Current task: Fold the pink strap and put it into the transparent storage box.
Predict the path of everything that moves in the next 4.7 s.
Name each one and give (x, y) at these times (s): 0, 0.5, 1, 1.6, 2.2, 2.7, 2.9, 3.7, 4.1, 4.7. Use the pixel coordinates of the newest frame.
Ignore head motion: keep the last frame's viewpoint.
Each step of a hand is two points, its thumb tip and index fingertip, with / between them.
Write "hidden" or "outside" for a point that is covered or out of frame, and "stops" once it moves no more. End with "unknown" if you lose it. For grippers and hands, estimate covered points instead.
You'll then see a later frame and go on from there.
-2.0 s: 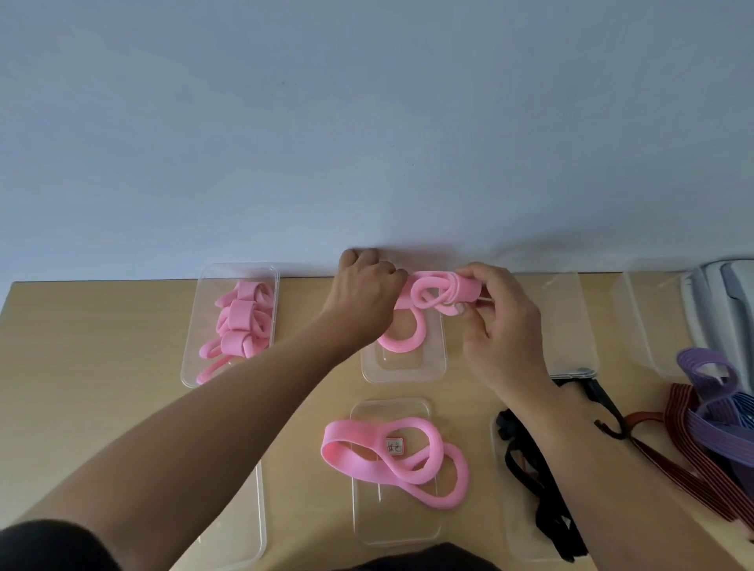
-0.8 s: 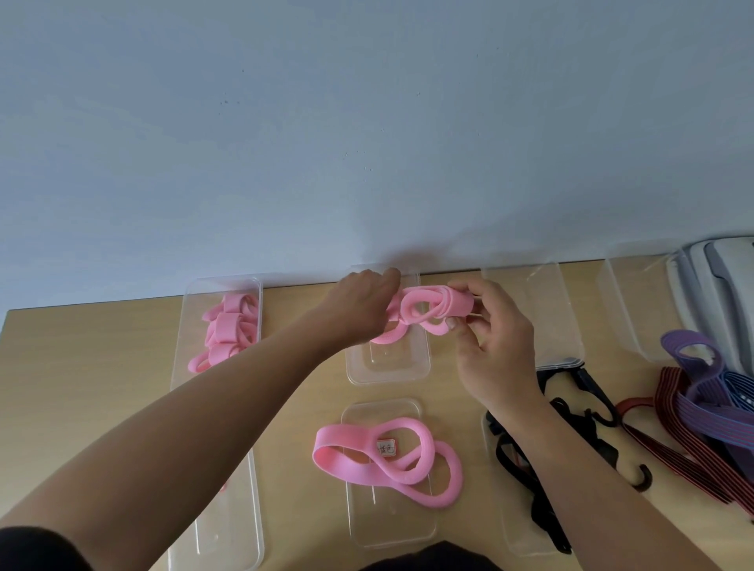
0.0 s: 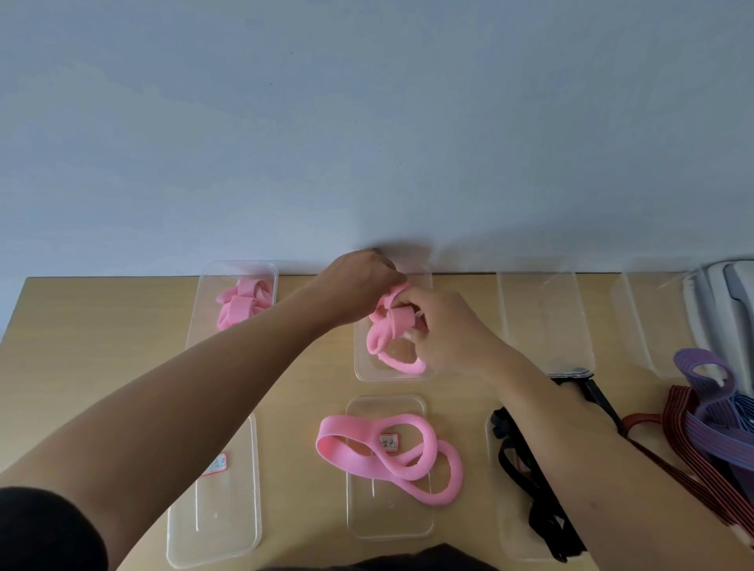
pink silicone strap with ring ends: (384, 454) (384, 454) (384, 454) (384, 454) (388, 467) outside outside outside outside outside
left hand: (380, 285)/(391, 292) (377, 281)/(392, 286) (371, 282)/(387, 285) (334, 359)/(351, 345) (367, 471)/(371, 410) outside outside outside outside outside
right hand: (413, 329)/(391, 312) (403, 334)/(389, 322) (404, 329)/(395, 309) (431, 383)/(435, 378) (423, 455)/(409, 428) outside unknown

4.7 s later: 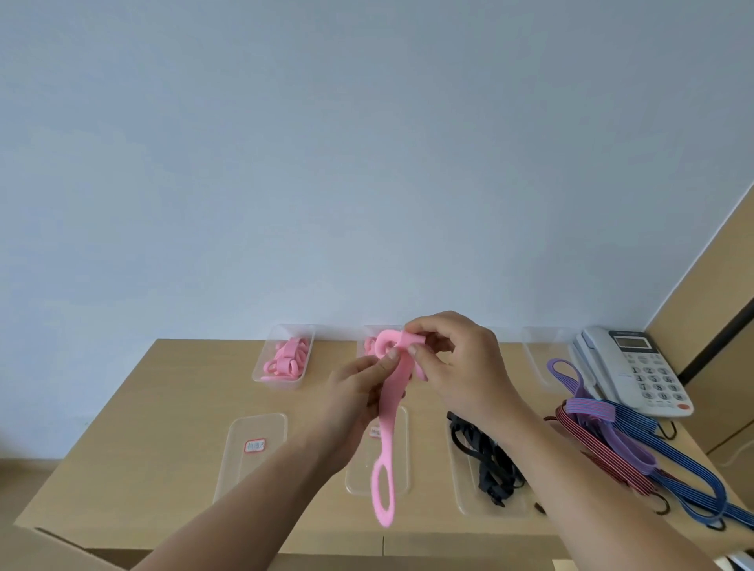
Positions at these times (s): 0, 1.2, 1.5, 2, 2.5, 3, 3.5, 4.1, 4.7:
pink silicone strap with ring ends: (394, 389) (373, 381) (371, 392) (361, 396) (366, 368) (364, 375) (365, 361) (372, 285) (353, 280)
left hand: (400, 350)/(414, 367) (378, 361)/(396, 378) (376, 366)/(387, 384) (371, 367)/(381, 372) (379, 360)/(385, 364) (376, 363)/(381, 375) (381, 333)/(389, 343) (371, 282)/(382, 281) (356, 259)/(378, 270)
right hand: (416, 343)/(408, 335) (392, 362)/(393, 351) (389, 366)/(389, 353) (378, 375)/(368, 365) (387, 351)/(380, 332) (389, 356)/(379, 336) (398, 347)/(385, 331) (388, 266)/(385, 249) (365, 269)/(356, 252)

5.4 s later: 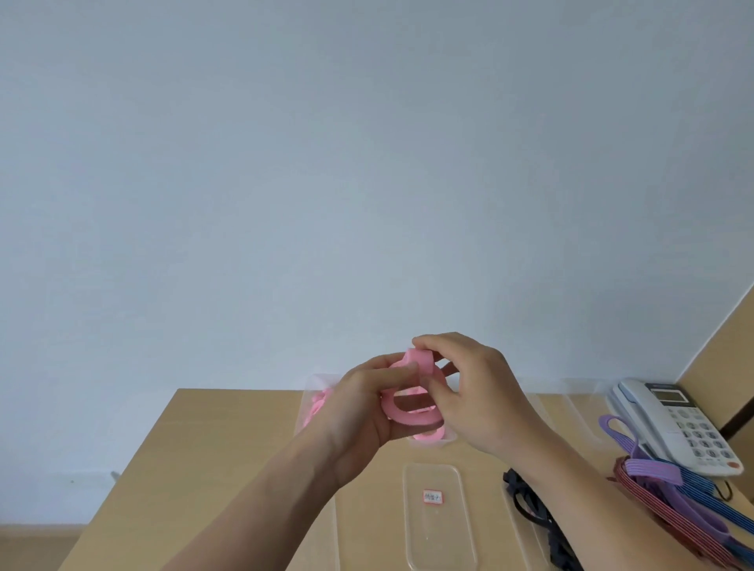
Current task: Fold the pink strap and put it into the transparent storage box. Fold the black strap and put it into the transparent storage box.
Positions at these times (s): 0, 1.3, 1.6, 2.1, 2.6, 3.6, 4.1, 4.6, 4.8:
pink silicone strap with ring ends: (415, 379) (423, 417) (420, 429) (426, 420) stops
black strap with hooks: (540, 512) (540, 512) (540, 512) (540, 512) (540, 512) (575, 486) (586, 467) (636, 542) (620, 558)
left hand: (424, 372)/(439, 365) (409, 416)/(403, 419) (404, 430)/(403, 426) (405, 420)/(401, 416) (439, 495)/(439, 477) (627, 478)/(588, 421) (647, 422)/(659, 431) outside (731, 441)/outside
right hand: (425, 371)/(411, 348) (427, 426)/(425, 410) (429, 433)/(427, 422) (436, 420)/(431, 413) (487, 514)/(492, 506) (628, 442)/(618, 449) (729, 409)/(695, 394) outside outside

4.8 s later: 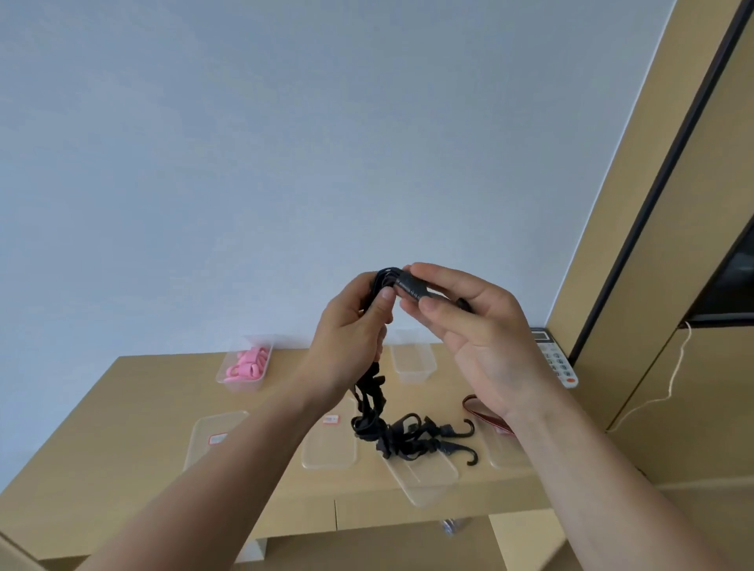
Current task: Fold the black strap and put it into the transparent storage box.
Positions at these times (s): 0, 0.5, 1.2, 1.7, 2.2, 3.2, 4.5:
black strap with hooks: (370, 383) (352, 421) (356, 488) (362, 468) (362, 442) (356, 424) (438, 453)
black strap with hooks: (422, 438) (404, 436) (415, 442) (402, 440) (398, 443) (468, 437) (468, 437)
transparent plastic lid: (418, 465) (419, 466) (416, 483) (423, 455) (427, 447) (448, 447) (448, 447)
left hand: (388, 286)/(403, 293) (348, 341)/(367, 355) (395, 429)/(391, 417) (383, 393)/(381, 406) (379, 371)/(373, 391) (396, 321)/(408, 333) (455, 363)/(472, 374)
right hand: (423, 303)/(415, 269) (428, 443)/(423, 425) (427, 462)/(422, 439) (428, 464)/(430, 432) (429, 463)/(433, 433) (424, 312)/(405, 315) (468, 363)/(465, 348)

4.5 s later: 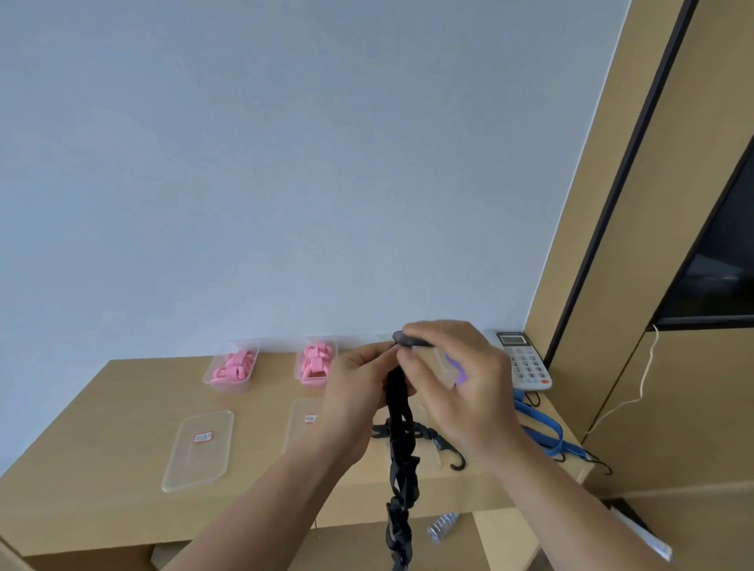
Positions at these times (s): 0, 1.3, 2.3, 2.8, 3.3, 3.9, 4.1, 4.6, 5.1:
black strap with hooks: (401, 441) (447, 390) (428, 399) (414, 390) (405, 377) (417, 382) (415, 387) (424, 389) (424, 391)
left hand: (406, 352)/(419, 360) (439, 331)/(458, 326) (412, 315)/(424, 312) (400, 319)/(406, 307) (415, 321)/(424, 302) (416, 356)/(432, 374) (418, 374)/(429, 386) (434, 363)/(437, 363) (436, 395)/(426, 348)
right hand: (408, 347)/(406, 335) (445, 324)/(447, 296) (432, 360)/(419, 348) (414, 356)/(399, 350) (410, 354)/(404, 329) (426, 343)/(425, 337) (427, 350)/(429, 338) (441, 369)/(419, 353) (425, 373)/(419, 353)

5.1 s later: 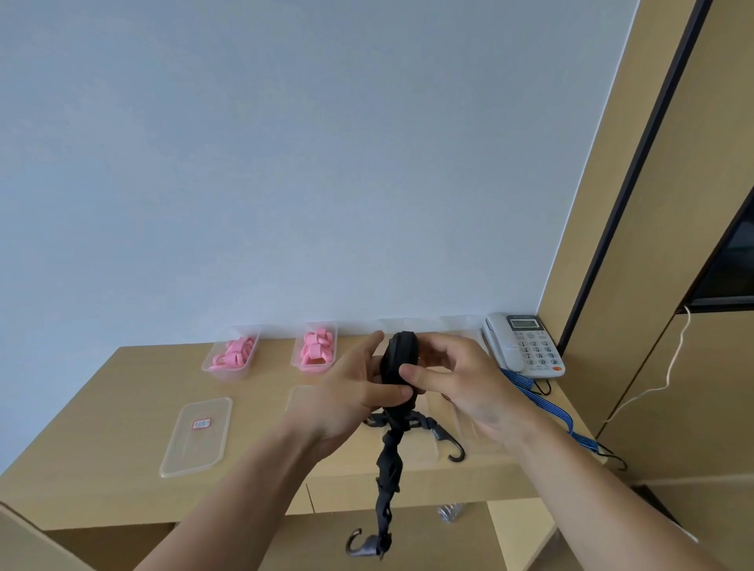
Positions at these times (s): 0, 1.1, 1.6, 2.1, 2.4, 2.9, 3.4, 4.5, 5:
black strap with hooks: (398, 389) (418, 373) (421, 375) (407, 395) (400, 385) (404, 373) (416, 358) (395, 396) (367, 397)
left hand: (409, 394)/(406, 340) (413, 401)/(428, 409) (420, 399)/(434, 403) (398, 343)/(435, 354) (400, 338)/(429, 352) (409, 352)/(413, 376) (403, 355)/(433, 379) (401, 354)/(404, 358) (367, 368)/(352, 353)
right hand: (398, 370)/(393, 346) (435, 329)/(444, 297) (439, 333)/(451, 294) (426, 374)/(412, 346) (405, 364)/(418, 334) (410, 344)/(400, 352) (419, 326)/(409, 335) (413, 408)/(394, 351) (403, 457)/(400, 425)

